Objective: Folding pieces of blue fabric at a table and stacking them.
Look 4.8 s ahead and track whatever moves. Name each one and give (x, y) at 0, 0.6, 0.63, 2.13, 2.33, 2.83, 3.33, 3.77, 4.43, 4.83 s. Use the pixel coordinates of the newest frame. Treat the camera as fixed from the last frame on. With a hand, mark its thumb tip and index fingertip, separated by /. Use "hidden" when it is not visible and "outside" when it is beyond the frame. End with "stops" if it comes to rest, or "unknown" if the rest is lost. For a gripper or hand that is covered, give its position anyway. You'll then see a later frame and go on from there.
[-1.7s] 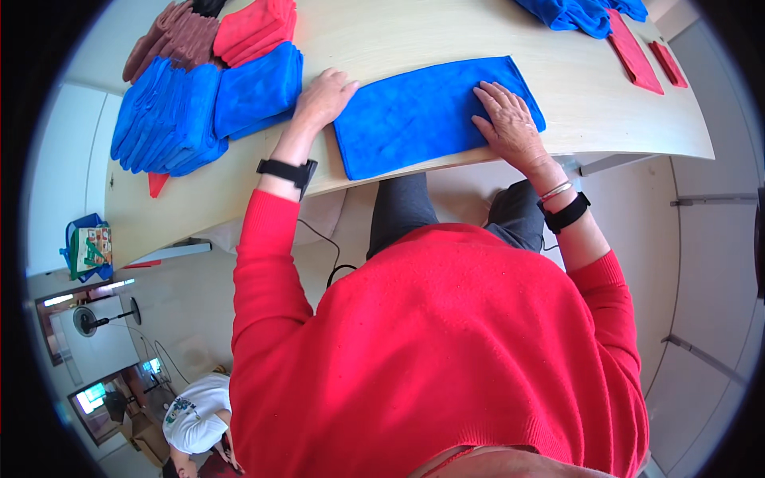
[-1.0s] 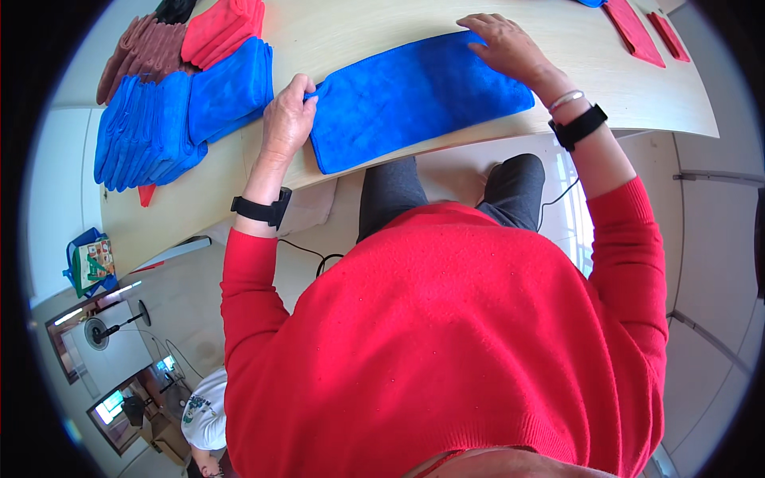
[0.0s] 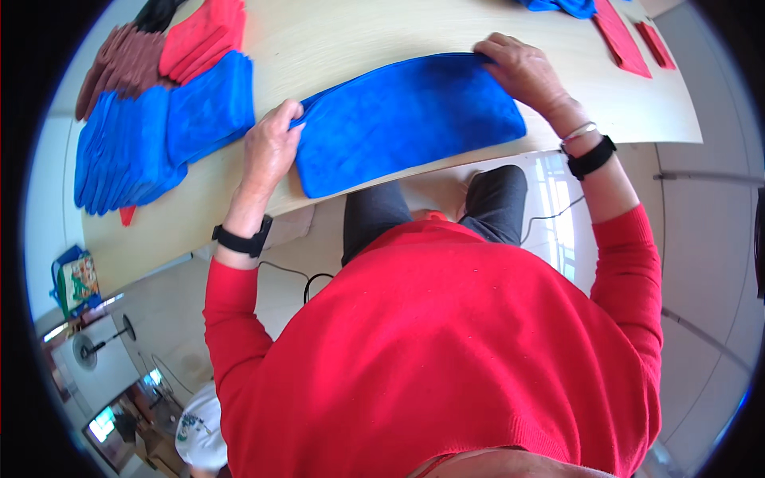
blue cloth: (404, 119) (408, 114) (406, 114) (404, 121) (406, 120) (484, 117) (494, 125) (492, 98) (438, 112) (178, 82)
left hand: (303, 123)/(298, 113) (293, 113)/(286, 106) (293, 111)/(286, 105) (299, 108)/(299, 92) (315, 86)/(317, 69) (463, 43)/(451, 42) (483, 70)/(471, 66) (439, 121)/(444, 81) (422, 84)/(415, 73) (168, 80)/(171, 71)
right hand: (490, 60)/(482, 49) (487, 56)/(484, 47) (486, 56)/(483, 47) (391, 95)/(388, 67) (388, 98)/(381, 72) (434, 175)/(426, 148) (439, 177)/(429, 154) (457, 134)/(459, 100) (508, 110)/(518, 90) (507, 112)/(508, 98)

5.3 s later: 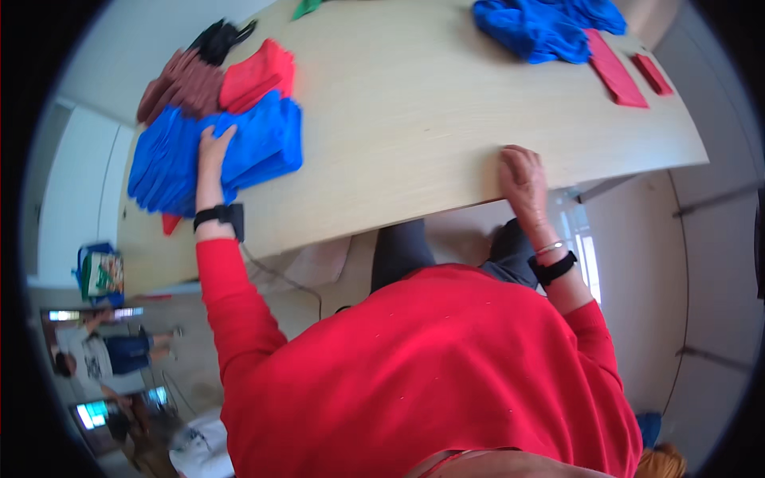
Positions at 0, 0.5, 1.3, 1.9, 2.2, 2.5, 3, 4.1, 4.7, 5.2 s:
blue cloth: (249, 136) (254, 127) (252, 92) stops
blue cloth: (524, 31) (524, 31) (497, 66) (400, 63) (377, 31) (363, 68) (429, 69) (480, 89) (425, 40) (380, 59)
blue cloth: hidden (564, 32) (559, 58) (492, 89) (518, 93) (604, 49) (584, 59) stops
left hand: (246, 121)/(233, 119) (235, 121)/(224, 117) (381, 66)/(402, 30) outside outside outside outside (305, 55)/(303, 52) (292, 107)/(292, 104) (295, 117)/(294, 116)
right hand: (513, 166)/(513, 155) (544, 79)/(540, 82) (448, 40)/(445, 34) (472, 127)/(476, 110) (570, 71)/(568, 72) (609, 16)/(605, 13) (434, 18)/(418, 9) (638, 34)/(636, 27) (605, 70)/(608, 61) (383, 138)/(385, 106)

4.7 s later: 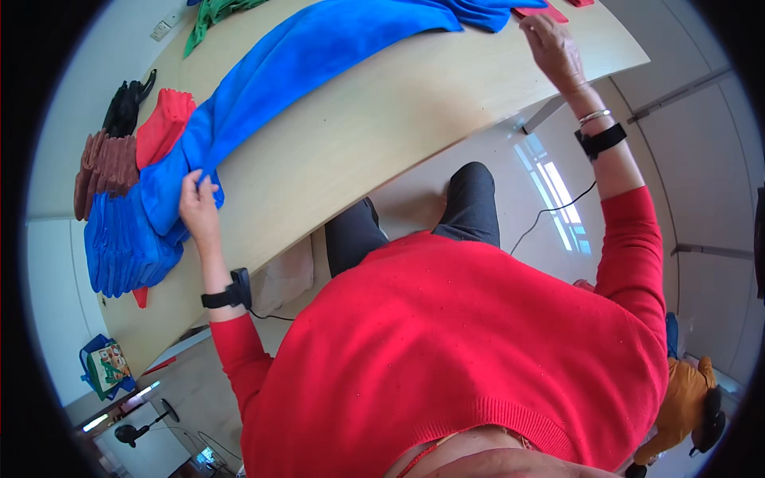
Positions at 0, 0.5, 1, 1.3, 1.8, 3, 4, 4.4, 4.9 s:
blue cloth: (305, 54) (265, 92) (276, 78) (266, 89) (258, 93) (270, 74) (333, 90) (339, 102) (312, 109)
left hand: (201, 181)/(199, 177) (207, 188)/(206, 185) (204, 187)/(205, 185) (203, 184)/(203, 182) (209, 191)/(209, 190) (219, 204)/(219, 202) (227, 235)/(225, 219) (228, 237)/(225, 227) (232, 147)/(215, 141)
right hand: (512, 34)/(515, 24) (295, 178)/(286, 142) (587, 123)/(594, 127) (446, 76)/(429, 71) (304, 104)/(305, 103) (377, 26)/(384, 21) (497, 48)/(499, 53) (513, 63)/(509, 70) (377, 29)/(382, 29)

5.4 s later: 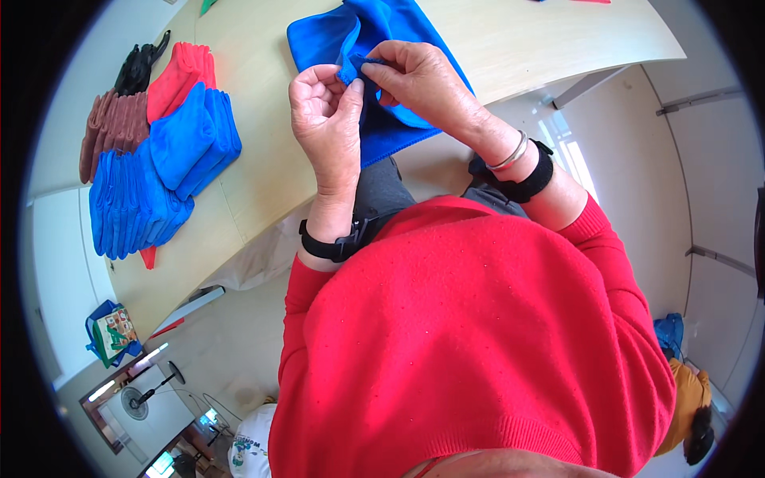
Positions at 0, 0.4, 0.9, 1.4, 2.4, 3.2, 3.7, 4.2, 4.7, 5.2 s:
blue cloth: (371, 66) (373, 69) (352, 49) (345, 56) (357, 16) outside (330, 35) (337, 33) (337, 51) (336, 63)
left hand: (360, 78)/(337, 67) (356, 82)/(346, 81) (364, 83)/(360, 81) (373, 90)/(366, 83) (142, 75)/(145, 65) outside (231, 115)/(232, 104) (367, 123)/(374, 98) (343, 153)/(347, 135) (347, 149)/(354, 130)
right hand: (363, 69)/(366, 70) (366, 74)/(368, 75) (376, 71)/(369, 81) (378, 64)/(373, 81) unknown

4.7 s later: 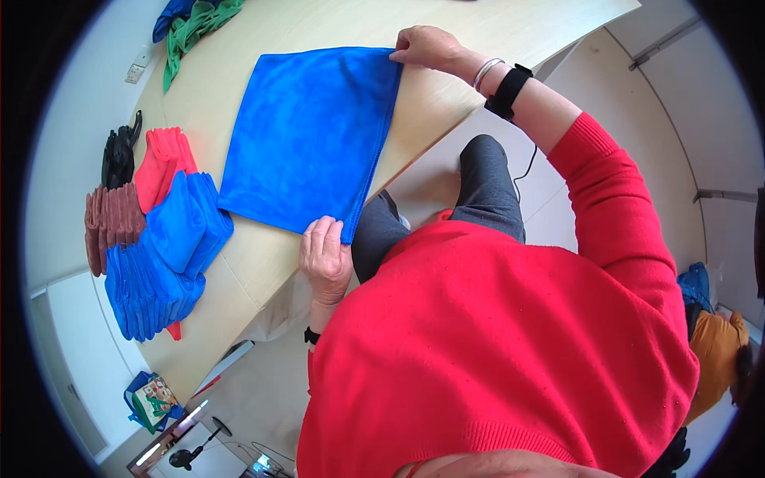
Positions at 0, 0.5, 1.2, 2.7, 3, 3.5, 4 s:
blue cloth: (174, 223) (174, 223) (174, 223) (174, 223) (188, 212) (182, 218) (183, 227)
blue cloth: (311, 137) (303, 154) (300, 152) (306, 123) (341, 154) stops
left hand: (338, 236)/(338, 222) (341, 232)/(343, 216) (228, 187)/(224, 182) (222, 184)/(219, 185) (158, 219)/(153, 226) (145, 221)/(144, 226) (170, 234)/(162, 241)
right hand: (399, 51)/(399, 47) (395, 52)/(398, 46) (404, 48)/(405, 43) (432, 86)/(432, 77) (316, 120)/(319, 116) (179, 180)/(191, 180) (204, 233)/(203, 204)

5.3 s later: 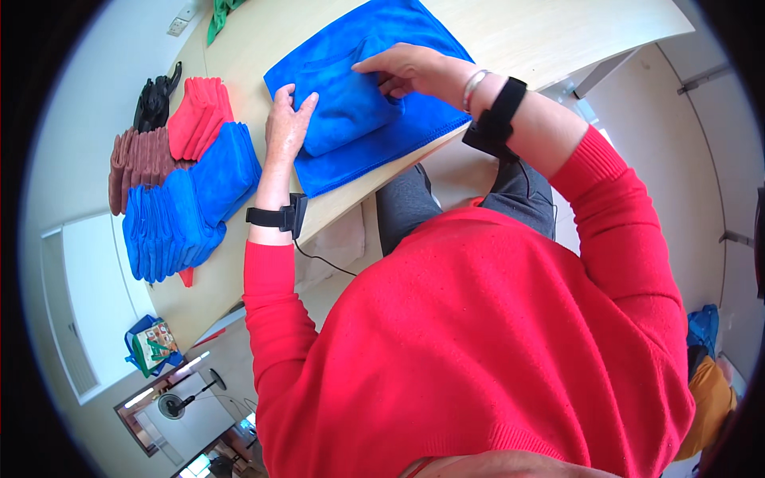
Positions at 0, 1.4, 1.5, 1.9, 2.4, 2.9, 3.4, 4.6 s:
blue cloth: (343, 102) (341, 99) (346, 100) (350, 97) (338, 104) (207, 158) (219, 165) (203, 190)
left hand: (314, 93)/(290, 85) (309, 48)/(303, 50) (316, 61)/(309, 58) (302, 90)/(290, 86) (321, 86)/(331, 86) (167, 163)/(178, 143) (204, 172)/(196, 172) (316, 200)/(375, 180)
right hand: (357, 66)/(358, 76) (342, 134)/(327, 111) (339, 116)/(322, 89) (367, 45)/(371, 20) (381, 60)/(402, 69) (205, 121)/(206, 131) (218, 147)/(229, 131) (425, 39)/(415, 42)

